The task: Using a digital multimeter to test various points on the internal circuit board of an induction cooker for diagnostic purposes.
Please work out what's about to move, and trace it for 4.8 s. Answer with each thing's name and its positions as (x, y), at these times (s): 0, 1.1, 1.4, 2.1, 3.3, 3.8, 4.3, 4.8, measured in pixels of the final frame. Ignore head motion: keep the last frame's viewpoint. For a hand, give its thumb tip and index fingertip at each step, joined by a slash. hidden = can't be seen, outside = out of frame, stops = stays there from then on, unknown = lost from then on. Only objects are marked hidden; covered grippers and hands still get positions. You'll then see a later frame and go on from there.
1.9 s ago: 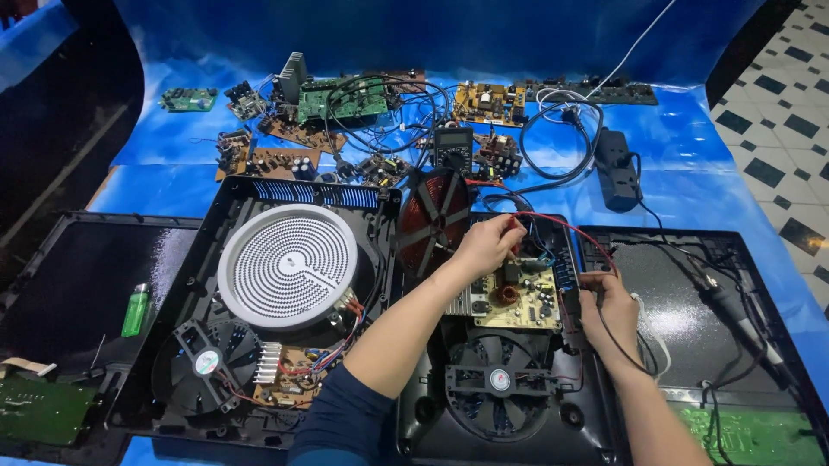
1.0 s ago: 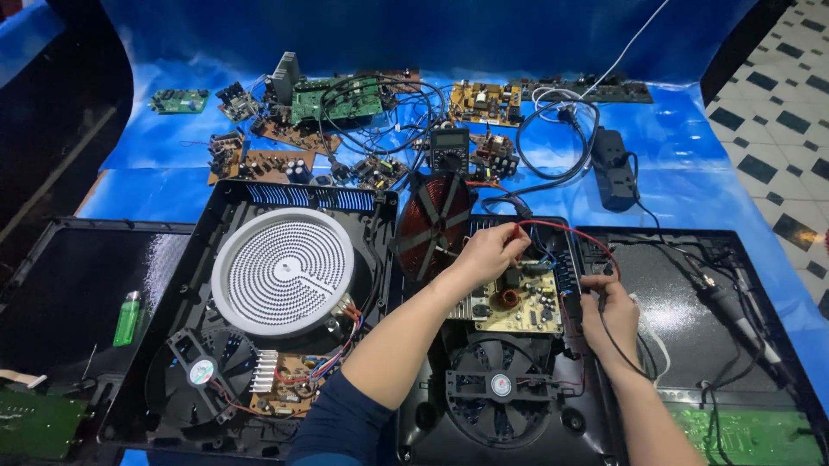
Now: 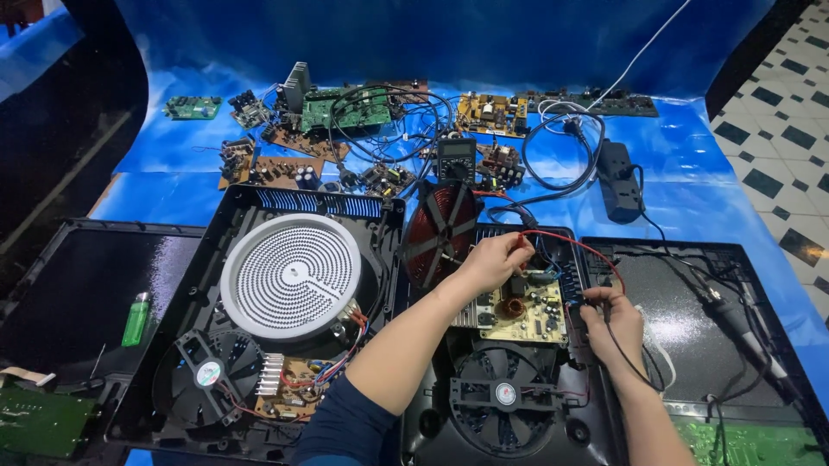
black multimeter test probe: (595, 303) (605, 299) (574, 295) (550, 297) (546, 300) stops
right hand: (588, 311)/(588, 295) (600, 299)/(593, 288) (563, 296)/(560, 289) (539, 294)/(538, 286) stops

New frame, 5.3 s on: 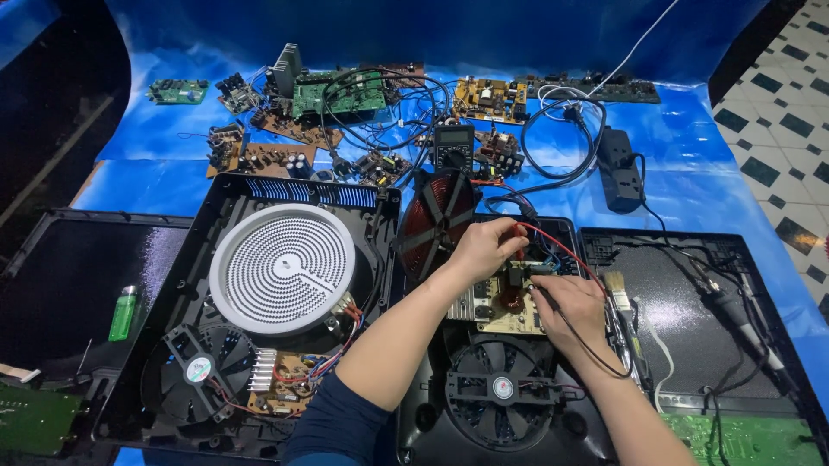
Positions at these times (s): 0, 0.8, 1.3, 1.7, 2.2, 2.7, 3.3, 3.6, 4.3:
black multimeter test probe: (544, 293) (544, 292) (545, 291) (569, 287) (569, 287) (564, 284) (563, 282) (556, 286) (545, 293)
left hand: (525, 243)/(525, 238) (525, 241)/(525, 236) (525, 243)/(525, 237) (522, 233)/(522, 234) (527, 236)/(524, 234) (537, 259)/(528, 257) (532, 252)/(526, 250) (529, 244)/(523, 240) (528, 244)/(525, 242)
right hand: (533, 288)/(531, 277) (534, 289)/(531, 279) (535, 285)/(531, 276) (554, 280)/(554, 281) (556, 277)/(555, 282) (548, 276)/(549, 282) (549, 275)/(548, 277) (545, 279)/(542, 279) (533, 287)/(529, 280)

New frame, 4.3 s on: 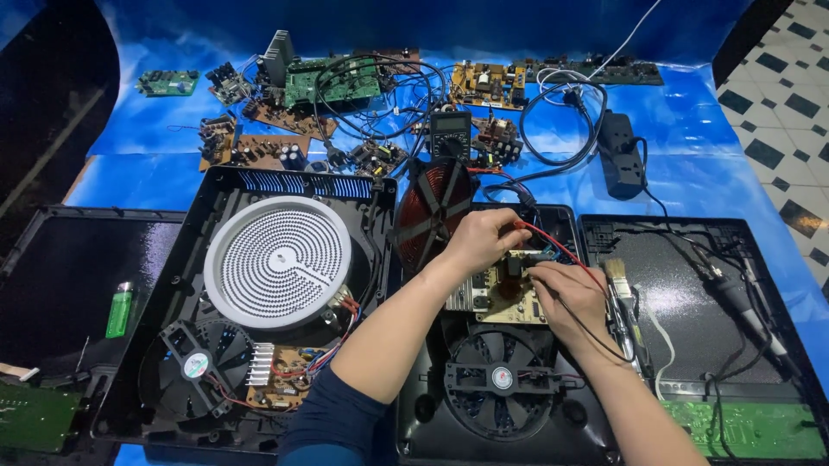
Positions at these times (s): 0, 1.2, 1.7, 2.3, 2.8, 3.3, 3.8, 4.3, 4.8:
black multimeter test probe: (544, 283) (544, 281) (545, 283) (545, 283) (549, 278) (553, 281) (575, 262) (574, 249) (556, 239)
right hand: (532, 277)/(528, 271) (533, 279)/(530, 267) (534, 279)/(528, 269) (534, 279)/(529, 268) (538, 277)/(540, 268) (537, 275)/(540, 277) (564, 252)/(554, 262) (556, 239)/(550, 251) (542, 235)/(544, 241)

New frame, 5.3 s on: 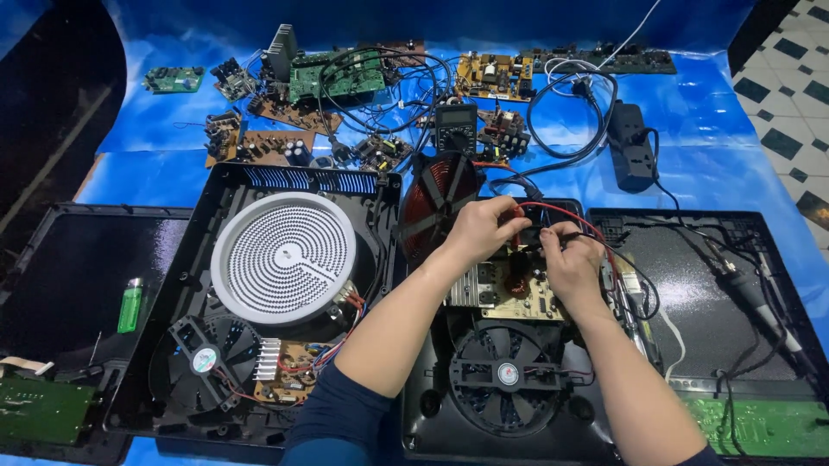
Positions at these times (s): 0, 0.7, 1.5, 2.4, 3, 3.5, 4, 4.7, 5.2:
red multimeter test probe: (517, 223) (510, 220) (505, 229) (509, 230) (509, 232) (511, 230) (515, 226) (521, 236) (523, 240)
black multimeter test probe: (561, 237) (574, 236) (552, 267) (551, 267) (545, 263) (543, 265) (536, 265) (545, 264) (544, 265)
left hand: (526, 223)/(521, 218) (522, 213)/(517, 208) (515, 226)/(506, 225) (520, 231)/(509, 231) (521, 236)/(507, 235) (522, 234)/(509, 232) (526, 234)/(514, 233) (528, 246)/(516, 242) (526, 249)/(520, 241)
right hand: (543, 230)/(543, 238) (551, 227)/(550, 236) (531, 260)/(533, 264) (532, 260)/(535, 268) (524, 257)/(529, 264) (523, 259)/(528, 263) (516, 262)/(524, 264) (528, 264)/(534, 262) (529, 264)/(535, 261)

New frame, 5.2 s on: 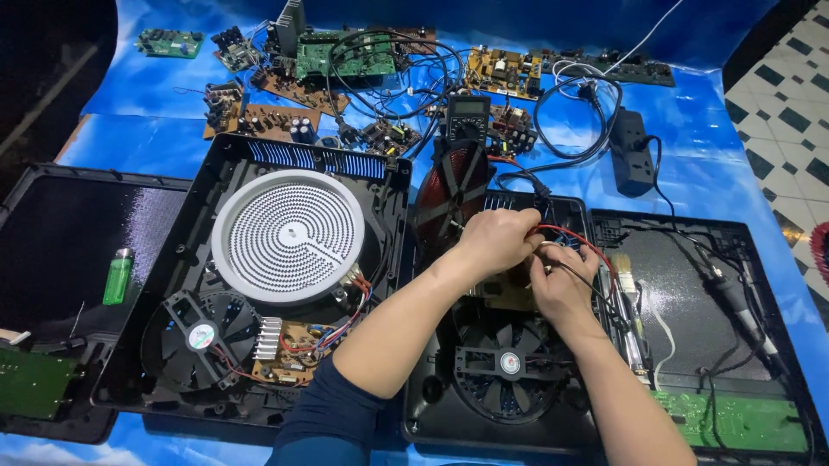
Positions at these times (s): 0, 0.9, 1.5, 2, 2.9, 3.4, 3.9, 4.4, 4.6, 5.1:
red multimeter test probe: (532, 233) (523, 227) (544, 249) (518, 264) (499, 254) (497, 252) (497, 253) (502, 254) (501, 255) (506, 260)
black multimeter test probe: (547, 260) (552, 250) (590, 261) (556, 293) (538, 287) (539, 284) (543, 283) (540, 285) (540, 286) (547, 288)
left hand: (535, 242)/(530, 234) (530, 236)/(518, 232) (556, 260)/(545, 253) (529, 275)/(522, 265) (506, 259)/(502, 253) (505, 257)/(502, 248) (504, 259)/(501, 252) (506, 261)/(501, 253) (506, 261)/(502, 255) (507, 267)/(504, 259)
right hand: (532, 258)/(538, 255) (535, 244)/(535, 254) (567, 249)/(563, 262) (538, 299)/(540, 286) (519, 286)/(515, 274) (523, 282)/(522, 268) (526, 281)/(521, 269) (527, 284)/(523, 277) (526, 283)/(523, 276) (528, 286)/(529, 288)

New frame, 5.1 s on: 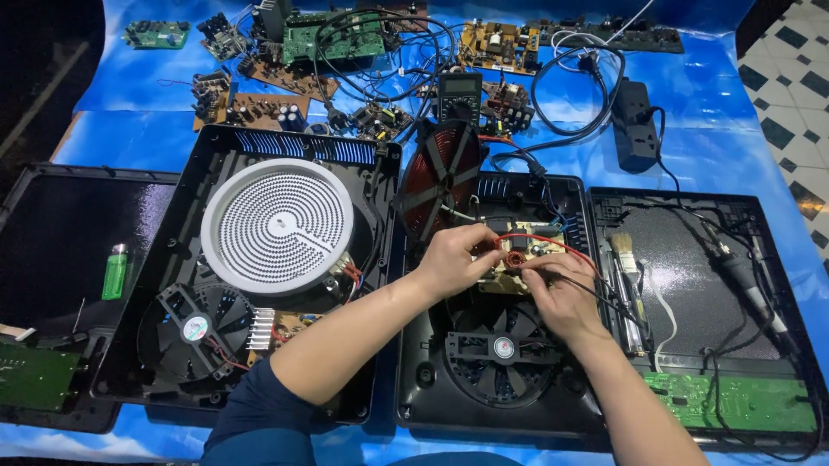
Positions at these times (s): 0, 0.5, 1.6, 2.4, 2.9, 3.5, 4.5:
red multimeter test probe: (499, 245) (498, 245) (501, 249) (509, 259) (514, 254) (519, 255) (522, 261)
black multimeter test probe: (544, 272) (543, 274) (555, 275) (572, 269) stops
left hand: (500, 253)/(497, 244) (500, 252)/(498, 246) (506, 260)/(505, 253) (511, 273)/(509, 260) (517, 265)/(516, 252) (520, 262)/(520, 253) (524, 270)/(527, 260)
right hand: (525, 271)/(526, 272) (524, 272)/(526, 275) (535, 270)/(534, 273) (546, 264)/(547, 264) (550, 263)/(551, 262) stops

